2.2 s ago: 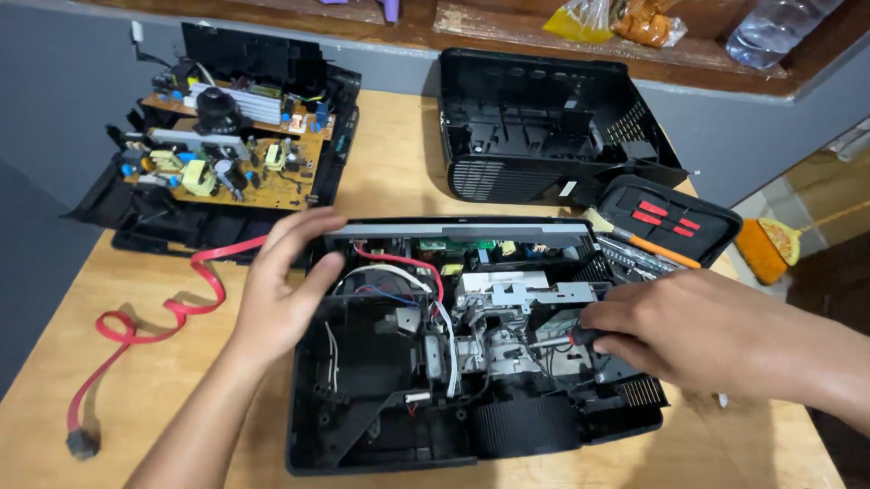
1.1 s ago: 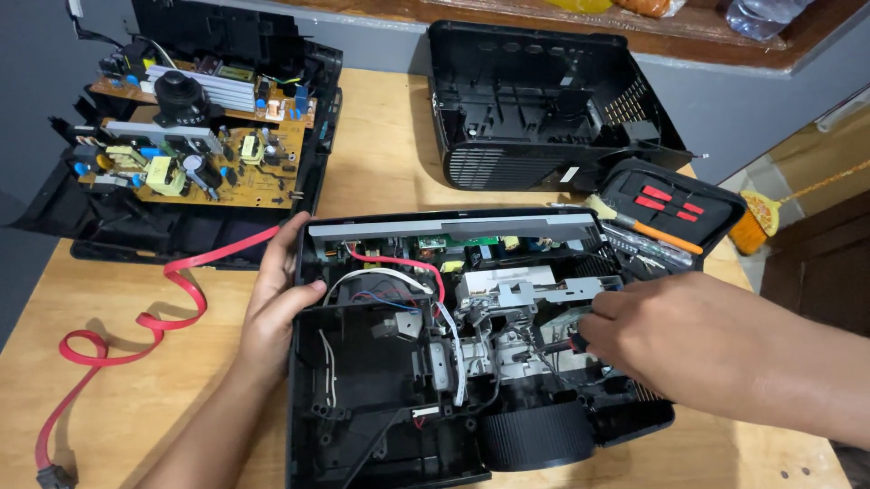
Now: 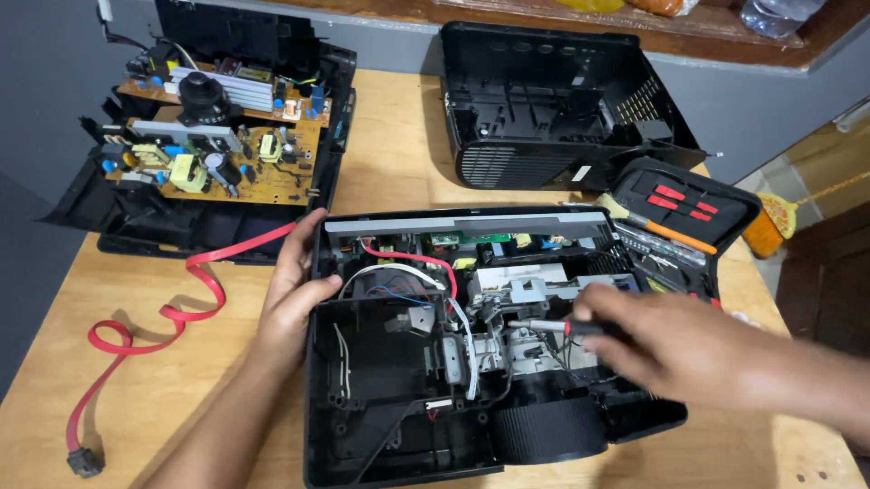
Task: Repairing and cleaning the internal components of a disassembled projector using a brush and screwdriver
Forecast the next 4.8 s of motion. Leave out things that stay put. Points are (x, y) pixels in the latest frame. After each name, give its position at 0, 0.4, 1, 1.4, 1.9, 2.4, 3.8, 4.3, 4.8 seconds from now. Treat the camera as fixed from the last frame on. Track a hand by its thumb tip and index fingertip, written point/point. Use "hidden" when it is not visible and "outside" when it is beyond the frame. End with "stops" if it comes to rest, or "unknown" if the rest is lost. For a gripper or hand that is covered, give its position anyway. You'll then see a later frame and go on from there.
black and red screwdriver: (585, 329) (571, 345) (562, 336) (608, 350) (607, 354) (535, 349) (583, 346) (579, 376) (604, 304)
left hand: (335, 281)/(322, 213) (337, 283)/(326, 214) (336, 283)/(324, 214) (334, 289)/(323, 218) (333, 282)/(321, 222) (336, 278)/(327, 222) (341, 279)/(335, 225) (327, 274)/(323, 230) (329, 272)/(326, 231)
right hand: (587, 345)/(583, 328) (552, 357)/(560, 356) (550, 369)/(543, 332) (627, 359)/(604, 350) (624, 360)/(594, 345) (571, 358)/(558, 356) (607, 368)/(584, 333) (587, 401)/(587, 360) (623, 318)/(618, 289)

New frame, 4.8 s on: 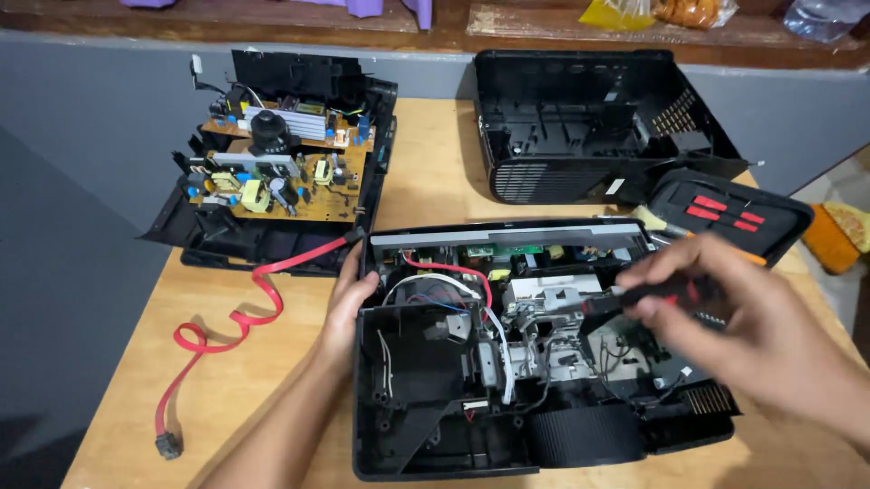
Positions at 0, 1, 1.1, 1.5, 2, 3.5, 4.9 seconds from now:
black and red screwdriver: (631, 299) (578, 228) (572, 243) (576, 301) (567, 288) (555, 362) (538, 364)
open black projector chassis with lens: (530, 348) (528, 350) (530, 349) (527, 348) (527, 344) (514, 333) (515, 335)
left hand: (373, 276)/(370, 240) (362, 269)/(373, 238) (364, 268)/(374, 238) (367, 270)/(377, 237) (366, 265)/(373, 234) (437, 363)/(447, 357) (428, 362)/(452, 354)
right hand: (649, 312)/(645, 285) (574, 221)/(581, 197) (576, 224)/(580, 200) (574, 310)/(569, 286) (591, 268)/(591, 264) (576, 389)/(573, 363) (547, 392)/(532, 377)

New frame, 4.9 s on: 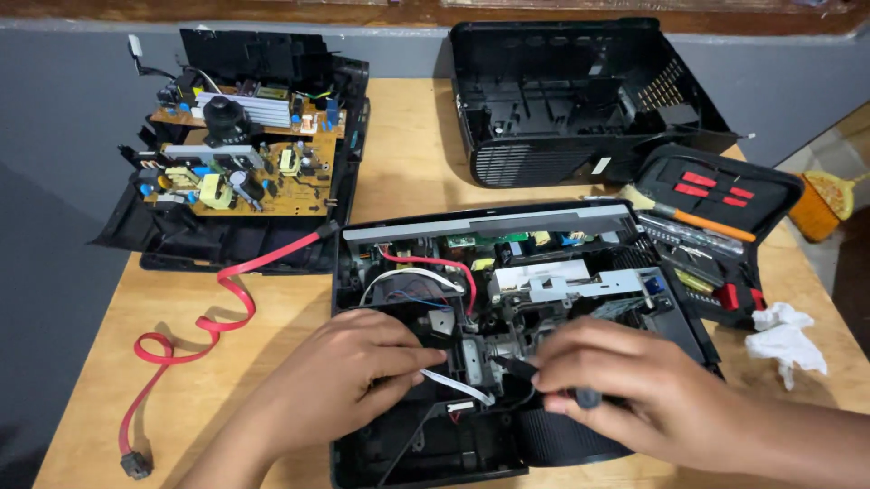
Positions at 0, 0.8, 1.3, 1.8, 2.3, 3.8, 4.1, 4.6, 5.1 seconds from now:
black and red screwdriver: (541, 378) hidden hidden (544, 381) hidden (515, 342) (548, 340) (551, 341) (547, 327)
left hand: (421, 375)/(447, 364) (421, 375)/(450, 364) (425, 375)/(453, 361) (420, 376)/(450, 363) (419, 379)/(444, 368) (477, 386)/(469, 299) (509, 362)/(512, 323) (501, 346)/(496, 341) (467, 322)/(464, 316)
right hand: (553, 408)/(535, 391) (540, 396)/(568, 417) (542, 327)/(503, 353) (514, 395)/(504, 310) (570, 368)/(566, 386) (513, 362)/(505, 337) (552, 360)/(536, 335) (562, 357)/(544, 333) (558, 346)/(546, 320)

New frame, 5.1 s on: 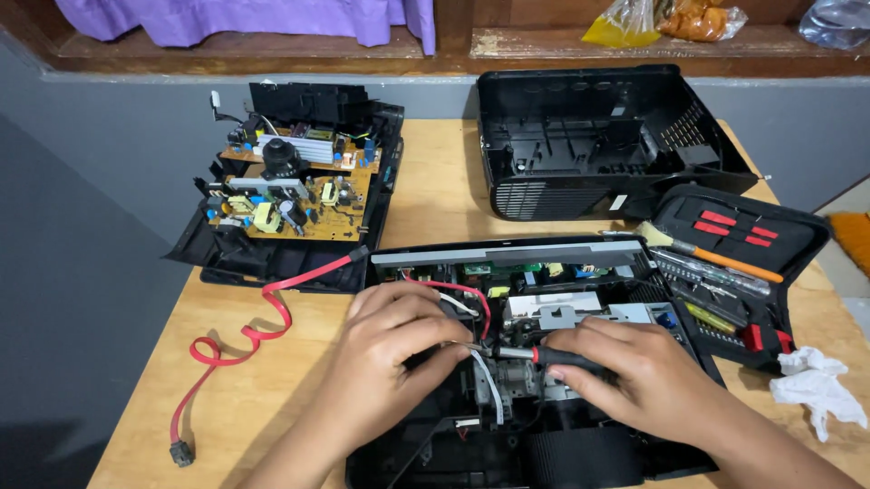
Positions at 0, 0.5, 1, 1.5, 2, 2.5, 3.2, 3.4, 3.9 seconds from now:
black and red screwdriver: (546, 356) (549, 360) (546, 359) (590, 323) (665, 248) (541, 257) (502, 177) (497, 212) (484, 227)
open black projector chassis with lens: (527, 364) (527, 364) (527, 364) (527, 364) (527, 364) (537, 357) (540, 353) (537, 349) (532, 345)
left hand: (470, 346)/(466, 339) (483, 351)/(477, 348) (497, 357)/(493, 354) (459, 342)/(456, 302) (406, 276)/(415, 246) (375, 259)/(389, 230) (382, 259)/(397, 237) stops
right hand: (556, 374)/(547, 349) (555, 373)/(543, 352) (554, 370)/(553, 343) (602, 352)/(584, 313) (726, 301)/(657, 229) (530, 284)/(509, 249) (490, 166)/(486, 176) (476, 211)/(476, 223) (463, 234)/(459, 235)

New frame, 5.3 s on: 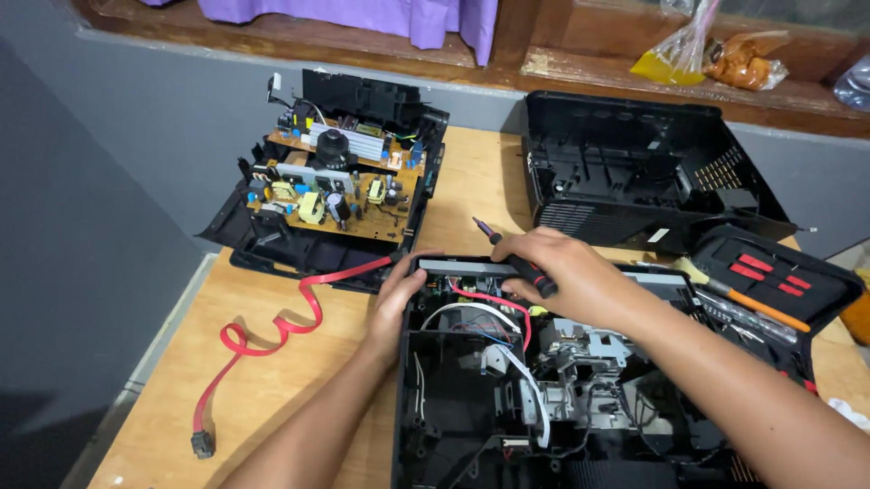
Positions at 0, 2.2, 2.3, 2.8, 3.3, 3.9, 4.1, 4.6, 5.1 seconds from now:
black and red screwdriver: (519, 264) (688, 275) (686, 277) (678, 272) (788, 286) (700, 308) (688, 307) (655, 290) (646, 308)
open black projector chassis with lens: (571, 383) (639, 396) (637, 399) (624, 383) (619, 391) (619, 391) (616, 383) (592, 386) (589, 388)
right hand: (507, 289)/(498, 255) (653, 275)/(644, 268) (652, 275)/(643, 269) (642, 270)/(635, 262) (763, 273)/(728, 288) (674, 287)/(669, 318) (667, 290)/(657, 315) (624, 275)/(625, 303) (626, 294)/(618, 318)

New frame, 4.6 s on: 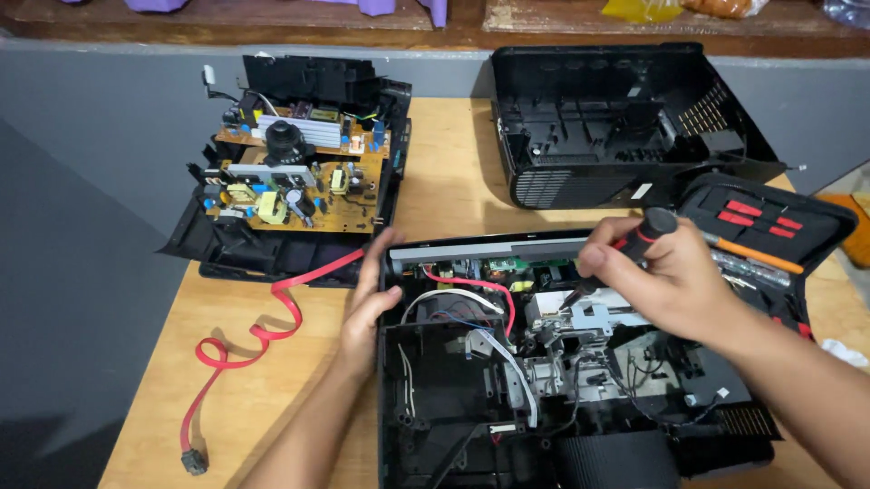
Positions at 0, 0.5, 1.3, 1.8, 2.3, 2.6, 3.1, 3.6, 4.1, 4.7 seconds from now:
black and red screwdriver: (618, 258) (610, 278) (602, 279) (659, 355) (650, 364) (654, 326) (645, 276) (663, 270) (685, 239) (679, 262)
left hand: (394, 295)/(391, 231) (397, 281)/(400, 239) (397, 285)/(402, 241) (396, 284)/(399, 240) (395, 284)/(400, 241) (396, 284)/(398, 240) (515, 344)/(508, 300) (604, 322)/(605, 334) (551, 293)/(561, 280) (592, 320)/(597, 304)
right hand: (585, 246)/(589, 275) (587, 266)/(584, 291) (585, 255)/(579, 291) (647, 364)/(626, 346) (640, 379)/(621, 354) (640, 333)/(620, 314) (661, 232)/(634, 266) (677, 235)/(648, 257) (736, 194)/(683, 215) (709, 222)/(674, 246)

